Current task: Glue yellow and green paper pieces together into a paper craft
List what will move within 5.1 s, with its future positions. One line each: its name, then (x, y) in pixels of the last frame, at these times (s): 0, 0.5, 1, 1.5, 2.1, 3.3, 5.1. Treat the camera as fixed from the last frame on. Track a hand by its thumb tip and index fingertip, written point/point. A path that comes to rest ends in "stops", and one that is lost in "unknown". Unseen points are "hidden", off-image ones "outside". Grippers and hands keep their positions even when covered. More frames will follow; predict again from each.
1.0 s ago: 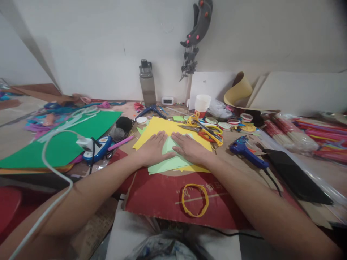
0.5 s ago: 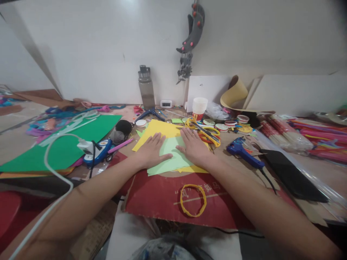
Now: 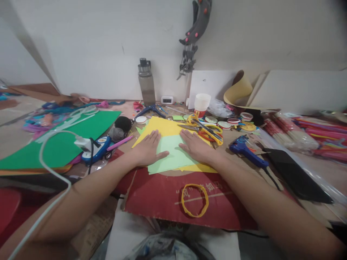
light green paper: (170, 153) (169, 157) (169, 153) (168, 154) (170, 143) (178, 146) (178, 144)
left hand: (168, 153)/(160, 135) (173, 151)/(167, 135) (160, 155)/(154, 139) (170, 146)/(166, 133) (173, 135)/(171, 128) (160, 149)/(165, 137) (166, 138)/(166, 134)
right hand: (178, 144)/(180, 134) (170, 148)/(170, 134) (178, 145)/(181, 134) (176, 158)/(174, 138) (181, 161)/(178, 143) (192, 133)/(192, 130) (247, 155)/(249, 149)

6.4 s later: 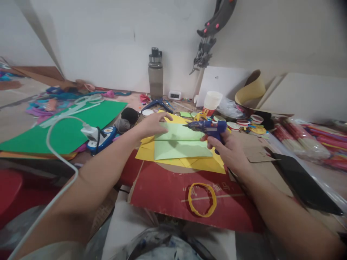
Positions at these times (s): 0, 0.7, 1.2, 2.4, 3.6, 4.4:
blue hot glue gun: (211, 129) (223, 124) (211, 136) (199, 139) (216, 140) (227, 143)
left hand: (167, 131)/(171, 121) (176, 137)/(172, 132) (174, 135)/(172, 129) (174, 134)/(170, 134) stops
right hand: (208, 136)/(206, 135) (217, 132)/(217, 131) (210, 142)/(210, 140) (198, 145)/(197, 144) (215, 146)/(217, 148) (225, 148)/(226, 150)

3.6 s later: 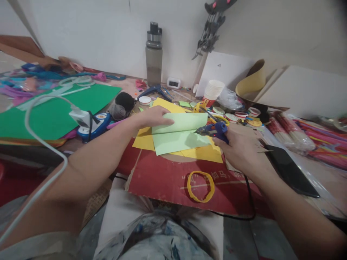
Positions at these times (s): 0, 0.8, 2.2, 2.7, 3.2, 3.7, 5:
light green paper: (179, 132) (180, 132) (178, 132) (177, 131) (173, 129) (177, 130) (173, 126)
blue hot glue gun: (216, 131) (226, 133) (203, 132) (198, 131) (183, 130) (197, 140) (173, 133)
right hand: (215, 136)/(216, 138) (224, 138)/(225, 140) (204, 139)/(204, 140) (199, 139)/(199, 141) (186, 137)/(187, 139) (195, 146)/(195, 142) (175, 139)/(174, 137)

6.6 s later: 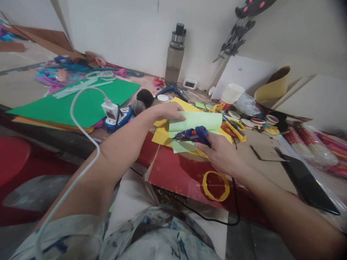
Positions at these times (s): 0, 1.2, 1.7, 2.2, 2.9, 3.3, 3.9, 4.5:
light green paper: (191, 126) (191, 128) (194, 133) (196, 133) (198, 135) (200, 135) (196, 135) (193, 133)
blue hot glue gun: (196, 135) (206, 134) (222, 146) (255, 139) (261, 144) (260, 147) (266, 153) (266, 153)
left hand: (184, 122)/(183, 121) (184, 122)/(183, 121) (188, 129)/(185, 126) (187, 132)/(185, 121) (200, 131)/(202, 125) (198, 136)/(203, 127) (196, 135)/(197, 123) (192, 135)/(195, 122)
right hand: (195, 141)/(194, 141) (205, 141)/(202, 138) (225, 153)/(220, 143) (256, 151)/(253, 139) (265, 156)/(266, 143) (271, 160)/(271, 151) (200, 137)/(203, 126) (194, 143)/(196, 129)

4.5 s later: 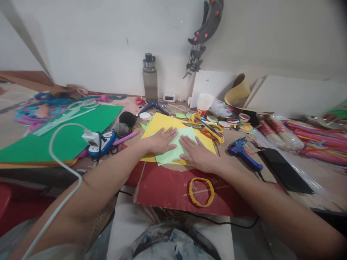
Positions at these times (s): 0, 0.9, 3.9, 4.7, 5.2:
light green paper: (178, 144) (183, 144) (186, 147) stops
blue hot glue gun: (242, 152) (242, 152) (242, 152) (266, 141) (225, 109)
long translucent glue stick: hidden hidden (311, 129) (253, 123) (244, 86)
left hand: (177, 147)/(178, 134) (165, 141)/(170, 130) (168, 142)/(169, 128) (168, 138)/(169, 128) (188, 127)/(190, 128)
right hand: (178, 155)/(180, 141) (159, 166)/(163, 147) (316, 141)/(318, 139) (258, 146)/(264, 147) (218, 120)/(219, 119)

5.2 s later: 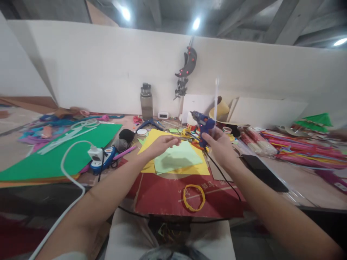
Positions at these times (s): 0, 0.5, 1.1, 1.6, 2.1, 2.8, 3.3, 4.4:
blue hot glue gun: (204, 125) (183, 129) (179, 130) (177, 130) (178, 131) (178, 132) (179, 131) hidden
long translucent glue stick: (216, 108) (190, 109) (239, 127) (238, 131) (236, 138) (236, 132) (229, 145) hidden
left hand: (179, 140)/(181, 141) (184, 136)/(186, 139) (184, 136)/(184, 137) (183, 135)/(184, 136) (182, 135)/(183, 137) (185, 138)/(184, 138) (186, 138)/(185, 139) (184, 168)/(183, 160)
right hand: (201, 133)/(203, 132) (183, 134)/(184, 133) (225, 123)/(220, 124) (226, 128)/(222, 127) (219, 133)/(214, 129) (215, 125)/(214, 129) (189, 134)/(187, 130) unknown

